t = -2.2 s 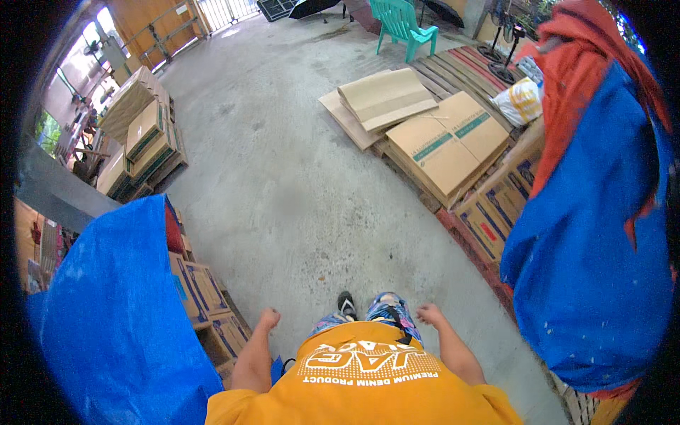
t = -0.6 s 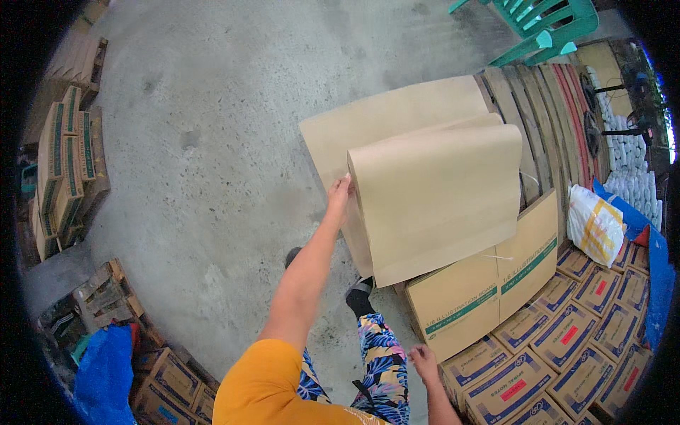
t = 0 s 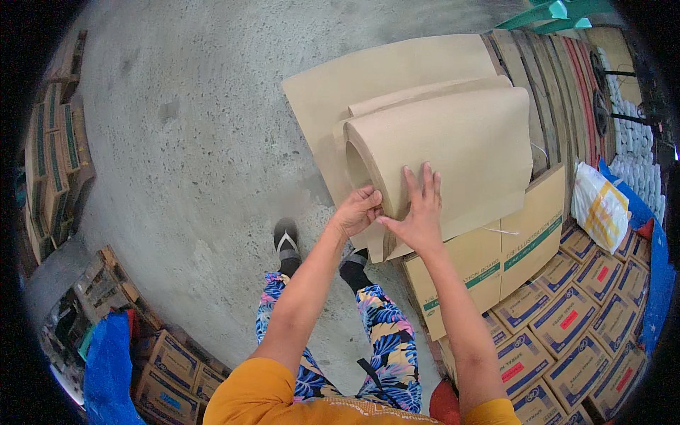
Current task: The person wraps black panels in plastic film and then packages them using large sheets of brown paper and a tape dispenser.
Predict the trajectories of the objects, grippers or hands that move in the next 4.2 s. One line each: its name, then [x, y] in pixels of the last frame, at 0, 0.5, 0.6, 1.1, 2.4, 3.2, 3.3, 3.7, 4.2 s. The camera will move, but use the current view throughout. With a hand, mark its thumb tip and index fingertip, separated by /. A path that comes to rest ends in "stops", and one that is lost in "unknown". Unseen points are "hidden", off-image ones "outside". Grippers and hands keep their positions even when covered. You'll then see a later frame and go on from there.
large brown paper sheets: [441, 159] [439, 158] [438, 155] [452, 163] [341, 283] outside outside outside outside
left hand: [377, 191]/[387, 189] [377, 191]/[384, 187] [379, 192]/[384, 186] [401, 205]/[401, 202] [321, 377]/[316, 348] outside outside outside outside
right hand: [383, 219]/[409, 167] [392, 209]/[399, 163] [393, 209]/[395, 165] [387, 189]/[389, 148] [384, 276]/[370, 238] outside outside outside outside

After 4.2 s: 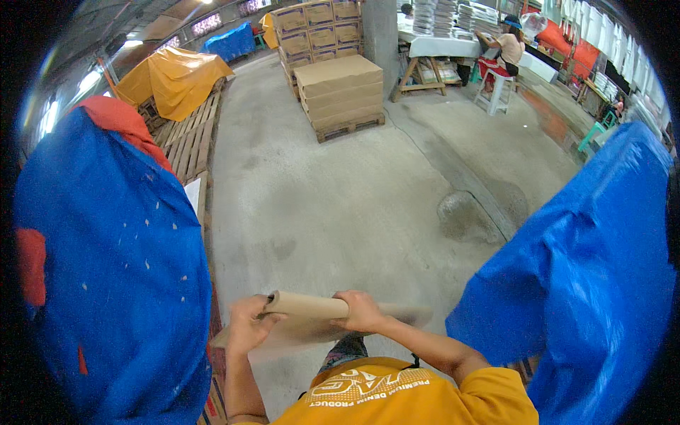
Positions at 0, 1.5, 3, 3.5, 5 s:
large brown paper sheets: [317, 317] [497, 59] [580, 78] [606, 100] [619, 134]
left hand: [287, 316]/[276, 305] [496, 71]/[499, 70] [560, 85]/[556, 80] [593, 103]/[594, 104] [621, 146]/[623, 148]
right hand: [336, 319]/[336, 301] [502, 94]/[508, 95] [579, 92]/[582, 95] [612, 96]/[615, 100] [608, 132]/[612, 134]

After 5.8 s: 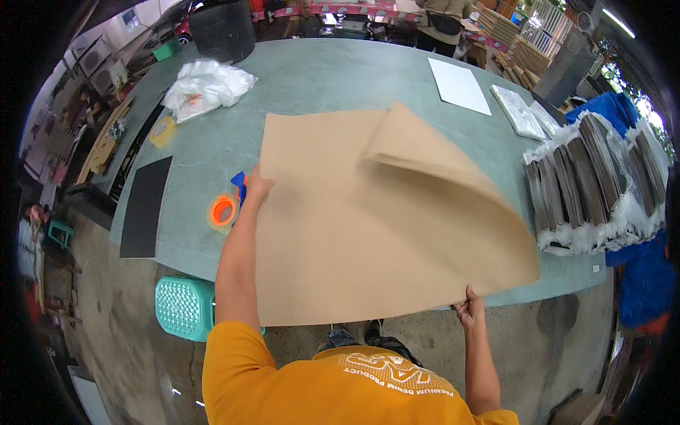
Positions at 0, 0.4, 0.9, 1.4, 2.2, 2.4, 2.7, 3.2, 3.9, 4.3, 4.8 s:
large brown paper sheets: [377, 218] [365, 220] [369, 213] [438, 231] [586, 243] stops
blue and orange tape dispenser: [228, 204] [232, 203] [199, 192] [333, 191] [536, 282] stops
bundle of plastic-wrapped black panels: [616, 170] [616, 170] [616, 170] [616, 170] [616, 170] [616, 183] [617, 181] [597, 225] [531, 154] [425, 175] [429, 182]
left hand: [272, 180]/[264, 163] [259, 201]/[245, 184] [205, 208]/[197, 194] [318, 212]/[322, 197] [573, 216]/[569, 216] [607, 166]/[600, 178] [617, 182]/[611, 180] [622, 191]/[608, 178] [468, 195]/[442, 147] [339, 154]/[308, 128] [338, 161]/[304, 135]
right hand: [473, 285]/[466, 282] [470, 304]/[463, 300] [430, 311]/[421, 308] [421, 300]/[405, 305] [578, 306]/[568, 307] [598, 273]/[586, 270] [618, 250]/[600, 240] [615, 281]/[608, 274] [560, 229]/[564, 208] [488, 222]/[489, 204] [490, 256]/[491, 258]

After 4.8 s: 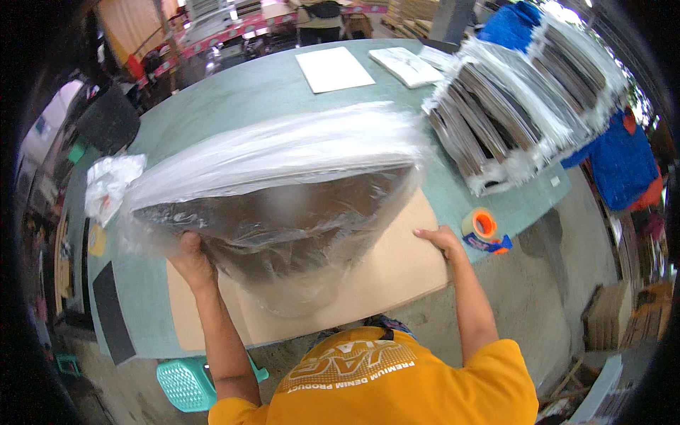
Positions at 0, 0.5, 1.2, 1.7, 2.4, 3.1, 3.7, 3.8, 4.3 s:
bundle of plastic-wrapped black panels: [287, 207] [324, 186] [336, 166] [386, 163] [417, 185] [406, 200] [415, 253] [406, 245] [322, 175]
single black panel: [112, 312] [112, 312] [112, 312] [112, 312] [108, 310] [178, 122] [238, 112] stops
left hand: [193, 233]/[170, 216] [256, 223]/[224, 208] [243, 179]/[206, 156] [139, 345]/[145, 357] [122, 346]/[123, 345] [176, 136]/[182, 133] [254, 124]/[264, 122] [232, 143]/[255, 134] [220, 184]/[227, 187]
right hand: [417, 232]/[424, 231] [450, 211]/[457, 196] [433, 122]/[426, 113] [465, 117]/[457, 113] [494, 130]/[480, 124] [491, 153]/[485, 148] [492, 169]/[501, 162] [479, 172]/[493, 162] [369, 186]/[403, 147]

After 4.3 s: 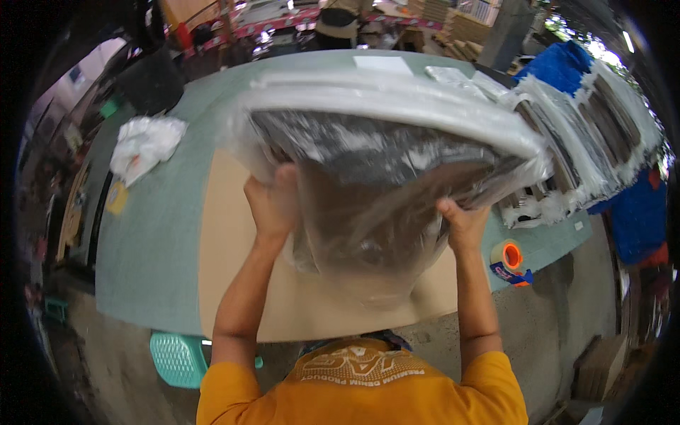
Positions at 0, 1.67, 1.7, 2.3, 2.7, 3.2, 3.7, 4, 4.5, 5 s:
large brown paper sheets: [335, 266] [335, 266] [381, 225] [414, 230] [445, 222] [422, 199] [345, 206] [340, 200] [346, 203] [340, 212]
bundle of plastic-wrapped black panels: [382, 181] [339, 217] [342, 217] [351, 210] [351, 210] [351, 210] [312, 220] [311, 219] [308, 222] [311, 225]
left hand: [289, 170]/[291, 174] [293, 237]/[286, 251] [294, 237]/[287, 251] [339, 234]/[329, 224] [474, 232]/[458, 238] [423, 228]/[416, 219] [321, 198]/[289, 181] [329, 202]/[288, 184] stops
right hand: [437, 202]/[466, 170] [450, 240]/[469, 231] [451, 240]/[471, 231] [471, 235]/[477, 235] [475, 218]/[469, 222] [440, 186]/[449, 197] [326, 225]/[335, 230] [326, 232]/[336, 235] [398, 216]/[404, 231] [349, 201]/[365, 178]

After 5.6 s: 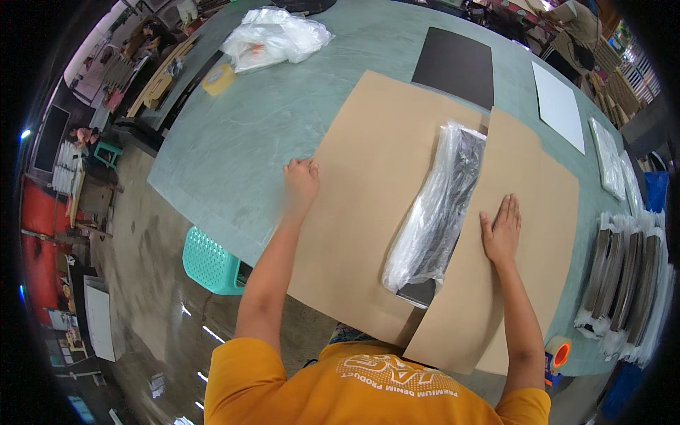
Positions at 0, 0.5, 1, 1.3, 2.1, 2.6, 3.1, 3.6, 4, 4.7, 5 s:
large brown paper sheets: [436, 218] [454, 227] [462, 231] [458, 230] [466, 230] [462, 220] stops
blue and orange tape dispenser: [556, 359] [556, 359] [556, 359] [556, 359] [558, 358] [536, 189] [545, 194] [542, 228] [540, 228] [488, 346] [418, 401]
left hand: [317, 167]/[309, 160] [485, 201]/[475, 198] [505, 245]/[493, 246] [499, 243]/[486, 244] [545, 369]/[557, 374] [532, 201]/[530, 182] [535, 208]/[541, 189] [546, 233]/[535, 211] [548, 231]/[532, 211] [497, 353]/[482, 331] [449, 384]/[432, 378]
right hand: [485, 214]/[510, 198] [502, 217]/[511, 200] [525, 228]/[533, 210] [512, 238]/[521, 217] [508, 241]/[501, 232] [508, 247]/[507, 237] [554, 159]/[548, 164] [534, 150]/[536, 148] [524, 157]/[533, 143] [502, 176]/[518, 155] [500, 174]/[514, 152]

